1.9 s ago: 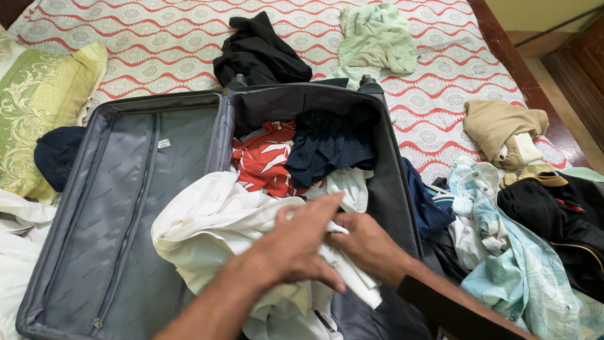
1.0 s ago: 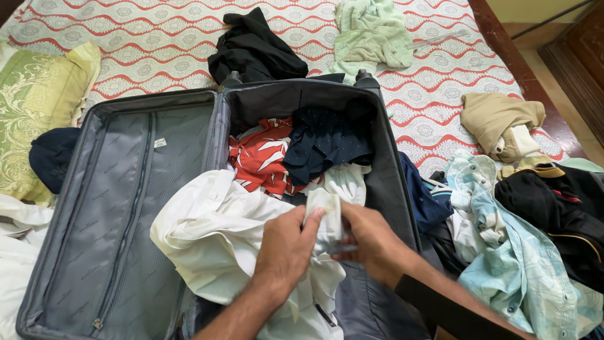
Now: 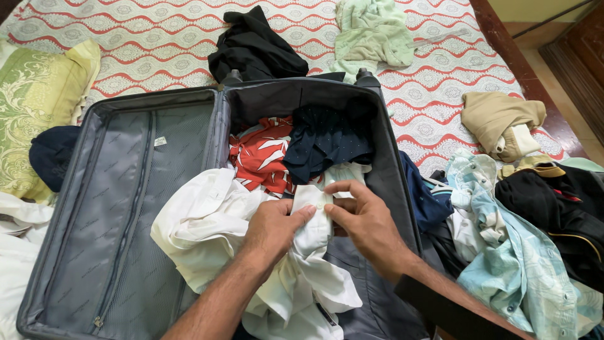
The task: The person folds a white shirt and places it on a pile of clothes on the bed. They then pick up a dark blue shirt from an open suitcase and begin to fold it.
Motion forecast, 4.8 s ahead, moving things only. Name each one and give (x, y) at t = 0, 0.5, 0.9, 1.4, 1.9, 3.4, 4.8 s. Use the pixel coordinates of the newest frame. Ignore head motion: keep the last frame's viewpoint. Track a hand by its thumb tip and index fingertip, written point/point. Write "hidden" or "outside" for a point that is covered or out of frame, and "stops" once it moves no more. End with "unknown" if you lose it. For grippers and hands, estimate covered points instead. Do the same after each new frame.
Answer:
white shirt: (260, 257) (269, 265) (274, 270) (274, 265) (282, 268) (281, 251) (291, 258)
left hand: (313, 209)/(315, 218) (314, 222)/(308, 234) (311, 221)/(301, 212) (311, 218)/(315, 223) (310, 211)/(320, 217) (327, 172)/(333, 158) (335, 154)/(335, 142)
right hand: (329, 206)/(326, 193) (325, 225)/(327, 208) (325, 226)/(324, 219) (326, 221)/(320, 214) (334, 228)/(322, 215) (357, 162)/(350, 153) (353, 160)/(338, 150)

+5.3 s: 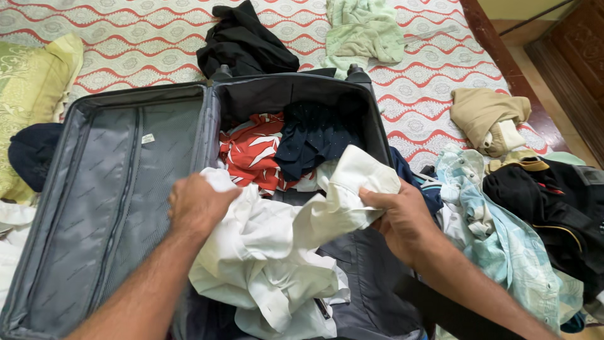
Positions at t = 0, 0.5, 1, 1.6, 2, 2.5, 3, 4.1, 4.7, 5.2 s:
white shirt: (278, 244) (287, 243) (268, 252) (276, 259) (273, 235) (256, 207) (230, 176) (278, 200) (299, 250) (292, 248)
left hand: (232, 191)/(203, 181) (257, 208)/(274, 199) (203, 207)/(230, 204) (268, 200)/(260, 207) (256, 159)/(274, 153) (183, 121)/(215, 106) (114, 69)/(163, 29) (247, 144)/(185, 11) (317, 204)/(315, 209) (333, 178)/(325, 167)
right hand: (361, 190)/(360, 177) (360, 210)/(382, 175) (321, 200)/(310, 199) (302, 206)/(300, 197) (314, 191)/(313, 149) (293, 201)/(270, 141) (315, 222)/(280, 173) (334, 113)/(344, 147) (316, 170)/(328, 192) (338, 209)/(323, 163)

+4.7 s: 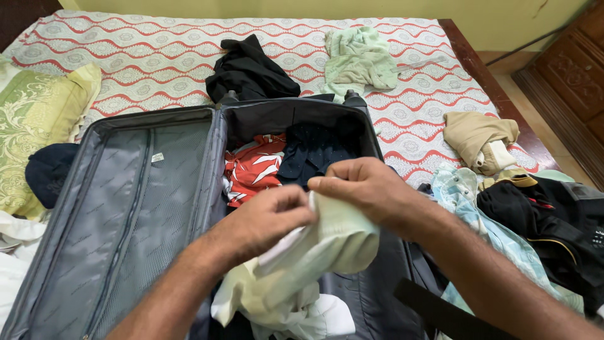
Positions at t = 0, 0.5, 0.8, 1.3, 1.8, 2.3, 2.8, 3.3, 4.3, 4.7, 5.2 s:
white shirt: (297, 260) (291, 256) (289, 255) (308, 247) (318, 250) (319, 236) (327, 260) (335, 238) (351, 275) (376, 263) (378, 279)
left hand: (314, 216)/(312, 222) (328, 191)/(321, 181) (311, 189)/(322, 176) (236, 184)/(256, 168) (309, 162)/(321, 145) (267, 130)/(286, 126) (398, 125)/(365, 128) (383, 155)/(389, 156) (363, 265)/(373, 249) (392, 198)/(387, 203) (410, 202)/(376, 193)
right hand: (313, 184)/(324, 206) (332, 218)/(319, 178) (337, 216)/(331, 204) (389, 218)/(391, 211) (328, 204)/(335, 193) (372, 226)/(366, 221) (339, 194)/(340, 184) (321, 258)/(364, 143) (371, 225)/(378, 206) (451, 186)/(362, 173) (391, 244)/(397, 183)

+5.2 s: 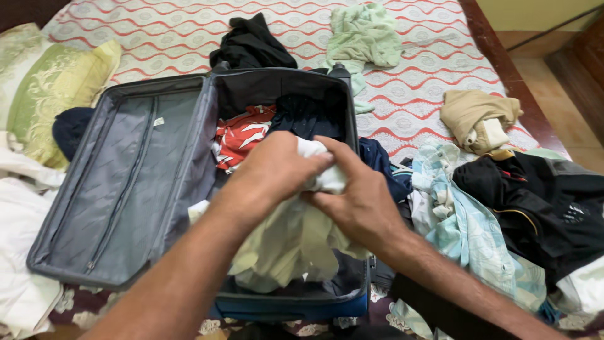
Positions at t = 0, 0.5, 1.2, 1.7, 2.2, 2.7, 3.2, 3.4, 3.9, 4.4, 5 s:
white shirt: (293, 227) (357, 213) (358, 277) outside outside outside outside outside outside outside outside
left hand: (330, 159)/(309, 153) (368, 271)/(370, 133) (409, 253)/(451, 210) outside outside outside outside outside outside outside outside
right hand: (304, 195)/(320, 141) (368, 168)/(366, 145) (367, 305)/(461, 219) outside outside outside outside outside outside outside outside

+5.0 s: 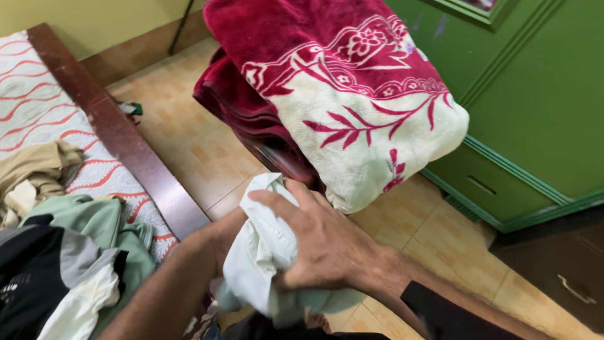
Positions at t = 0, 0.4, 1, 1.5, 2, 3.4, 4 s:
white shirt: (267, 247) (270, 199) (250, 150) (213, 141) (147, 146) (98, 162) (112, 133)
left hand: (278, 199)/(299, 222) (253, 159)/(253, 140) (265, 161)/(237, 90) (217, 127)/(187, 98) (129, 119)/(119, 117) (65, 141)/(58, 151) (79, 108)/(70, 124)
right hand: (281, 284)/(253, 196) (267, 200)/(262, 141) (227, 131)/(229, 95) (187, 110)/(184, 95) (120, 120)/(110, 97) (68, 143)/(32, 140) (82, 108)/(52, 112)

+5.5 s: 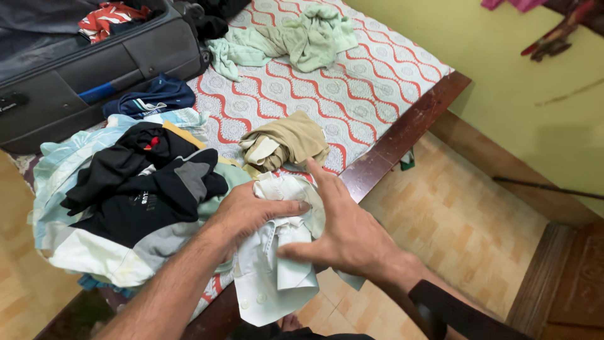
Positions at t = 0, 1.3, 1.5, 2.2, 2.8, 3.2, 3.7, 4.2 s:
white shirt: (281, 246) (280, 177) (276, 157) (310, 121) stops
left hand: (303, 209)/(299, 194) (311, 110)/(278, 111) (309, 90)/(272, 83) (289, 99)/(271, 115) (262, 147)/(239, 149) (213, 198)/(179, 193) (82, 266)/(34, 261) outside
right hand: (288, 254)/(314, 159) (305, 147)/(311, 84) (299, 126)/(309, 64) (283, 145)/(275, 99) (254, 198)/(237, 157) (208, 245)/(186, 201) (100, 306)/(46, 271) outside

